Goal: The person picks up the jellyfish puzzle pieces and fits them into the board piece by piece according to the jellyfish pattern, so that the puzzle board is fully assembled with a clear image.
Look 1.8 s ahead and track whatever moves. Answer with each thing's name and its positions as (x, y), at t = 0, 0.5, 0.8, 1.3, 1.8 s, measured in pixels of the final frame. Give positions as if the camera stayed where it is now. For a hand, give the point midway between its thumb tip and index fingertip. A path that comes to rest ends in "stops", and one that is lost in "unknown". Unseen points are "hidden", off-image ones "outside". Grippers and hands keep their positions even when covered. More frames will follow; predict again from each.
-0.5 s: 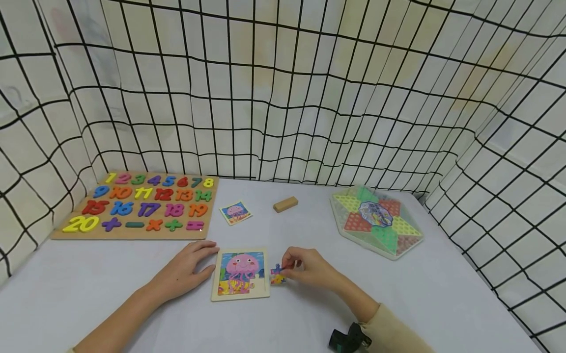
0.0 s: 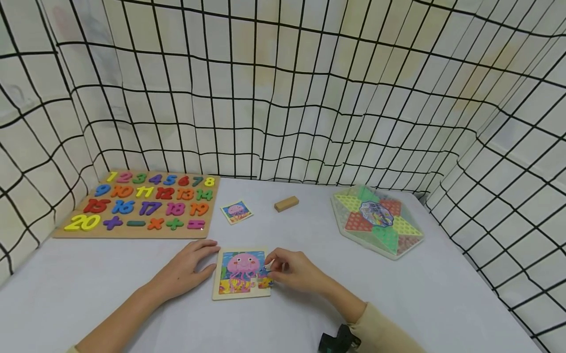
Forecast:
right hand: (257, 270) (250, 273) (250, 275) (248, 280) (248, 280)

